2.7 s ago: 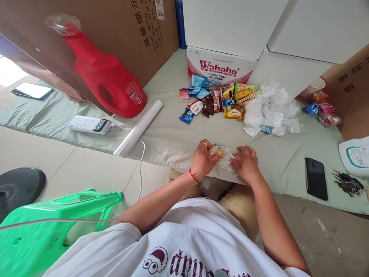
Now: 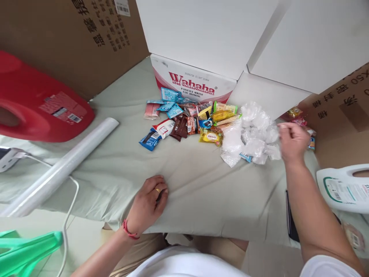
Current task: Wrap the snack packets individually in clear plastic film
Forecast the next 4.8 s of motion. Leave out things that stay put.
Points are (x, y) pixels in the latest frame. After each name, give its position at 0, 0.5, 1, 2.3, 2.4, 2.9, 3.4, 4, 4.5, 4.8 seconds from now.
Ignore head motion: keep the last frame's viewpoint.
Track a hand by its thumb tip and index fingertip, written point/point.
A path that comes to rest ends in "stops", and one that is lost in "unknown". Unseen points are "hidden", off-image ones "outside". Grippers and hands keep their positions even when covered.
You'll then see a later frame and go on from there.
clear plastic film sheet: hidden hidden hidden (182, 193) (180, 192) (209, 187) (192, 203) (190, 208) (180, 214) (182, 221)
crumpled plastic film piece: hidden hidden (229, 122) (190, 161) stops
clump of crumpled plastic film: (255, 132) (248, 137) (258, 143) (256, 146) stops
left hand: (165, 190)/(169, 190) (162, 192)/(166, 196) (173, 195)/(174, 195) (174, 199)/(172, 189) (176, 201)/(172, 186) (162, 204)/(164, 195) (173, 188)/(170, 195) (163, 198)/(166, 199) (161, 191)/(161, 194) (149, 184)/(148, 189)
right hand: (284, 126)/(279, 125) (250, 132)/(254, 132) (266, 155)/(272, 159) unknown

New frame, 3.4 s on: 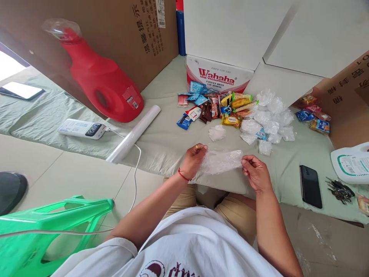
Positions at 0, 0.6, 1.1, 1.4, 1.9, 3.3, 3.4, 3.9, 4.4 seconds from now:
left hand: (210, 147)/(206, 154) (208, 146)/(206, 153) (205, 143)/(203, 150) (199, 136)/(196, 144) (199, 136)/(194, 143) (195, 138)/(193, 145) (193, 138)/(192, 144) (189, 141)/(189, 137) (210, 152)/(209, 141)
right hand: (240, 161)/(242, 160) (227, 162)/(229, 159) (224, 176)/(231, 167) (246, 164)/(246, 165) (253, 146)/(256, 143) (208, 189)/(205, 180) (210, 194)/(203, 190) (220, 186)/(211, 178) (239, 181)/(236, 171)

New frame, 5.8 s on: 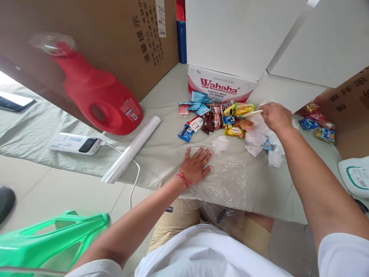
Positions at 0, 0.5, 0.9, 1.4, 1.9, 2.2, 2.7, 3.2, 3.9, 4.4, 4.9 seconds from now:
green-edged cracker packet: (253, 113) (222, 173) (221, 171) (233, 162) (237, 157) (223, 169) (215, 174) stops
green-edged cracker packet: (244, 106) (244, 106) (244, 106) (244, 106) (244, 106) (244, 106) (244, 106) (233, 130) (214, 171) stops
left hand: (211, 166)/(213, 154) (210, 160)/(213, 151) (204, 164)/(207, 155) (205, 166)/(208, 154) (204, 186)/(206, 156) (204, 186)/(205, 155) (200, 167)/(203, 154) (202, 167)/(204, 154) (198, 166)/(203, 154) (193, 158)/(196, 148) (193, 156)/(201, 155)
right hand: (262, 112)/(258, 111) (230, 174)/(228, 171) (224, 178)/(222, 165) (243, 154)/(241, 155) (242, 165)/(240, 154) (229, 177)/(223, 165) (247, 113)/(247, 117) unknown

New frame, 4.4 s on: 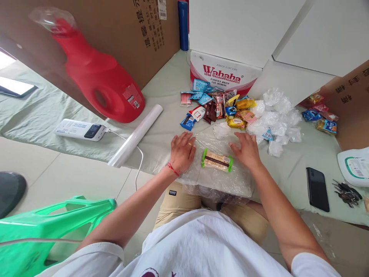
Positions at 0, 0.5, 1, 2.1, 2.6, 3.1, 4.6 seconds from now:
clear plastic film sheet: (216, 169) (215, 171) (216, 173) (213, 167) (211, 165) (213, 167) (230, 166)
green-edged cracker packet: (217, 162) (217, 162) (217, 162) (218, 163) (217, 165) (212, 164) (230, 167)
green-edged cracker packet: (217, 160) (217, 160) (217, 160) (218, 162) (217, 163) (212, 162) (229, 164)
left hand: (196, 146)/(198, 137) (196, 144)/(203, 144) (192, 180)/(199, 177) (194, 158)/(195, 155) unknown
right hand: (229, 146)/(232, 136) (234, 150)/(231, 151) (236, 194)/(231, 184) (224, 155)/(222, 156) (234, 153)/(228, 145) (215, 166)/(208, 159) (242, 187)/(235, 177)

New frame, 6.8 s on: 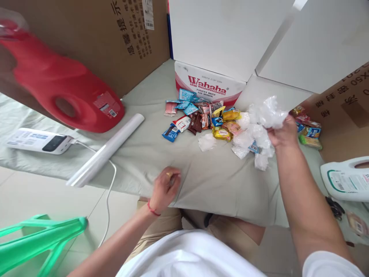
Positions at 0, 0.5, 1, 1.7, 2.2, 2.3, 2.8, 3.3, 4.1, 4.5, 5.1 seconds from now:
crumpled plastic film piece: (207, 142) (207, 142) (207, 142) (207, 142) (207, 144) (210, 144) (253, 147) hidden hidden hidden hidden
clear plastic film sheet: hidden (203, 165) (205, 165) (237, 193) (230, 198) (227, 199) (237, 196) (226, 188) (210, 188) (218, 184) (226, 198)
crumpled plastic film piece: hidden hidden hidden (225, 174) (206, 144) (209, 144) (252, 148) hidden hidden hidden hidden
left hand: (181, 174)/(183, 176) (203, 162)/(198, 162) (204, 174)/(199, 168) (227, 162)/(218, 162) (205, 156)/(207, 150) (208, 150)/(210, 146) (246, 151)/(244, 157) (213, 185)/(208, 182) (212, 183)/(206, 185) (202, 172)/(197, 175) (213, 175)/(213, 173)

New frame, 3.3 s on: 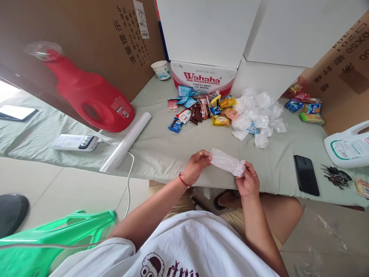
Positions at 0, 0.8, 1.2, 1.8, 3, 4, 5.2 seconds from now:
clear plastic film sheet: (228, 162) (213, 163) (220, 159) (227, 168) (202, 169) (207, 151) (213, 145)
left hand: (215, 158)/(210, 158) (213, 157)/(209, 161) (204, 149)/(200, 155) (213, 149)/(215, 151) (189, 161)/(187, 161) (228, 163)/(222, 169) (190, 145)/(189, 151)
right hand: (241, 167)/(241, 165) (214, 160)/(216, 161) (234, 159)/(236, 159) (240, 163)/(239, 163) (235, 159)/(237, 162) (220, 177)/(214, 177) (241, 157)/(243, 159)

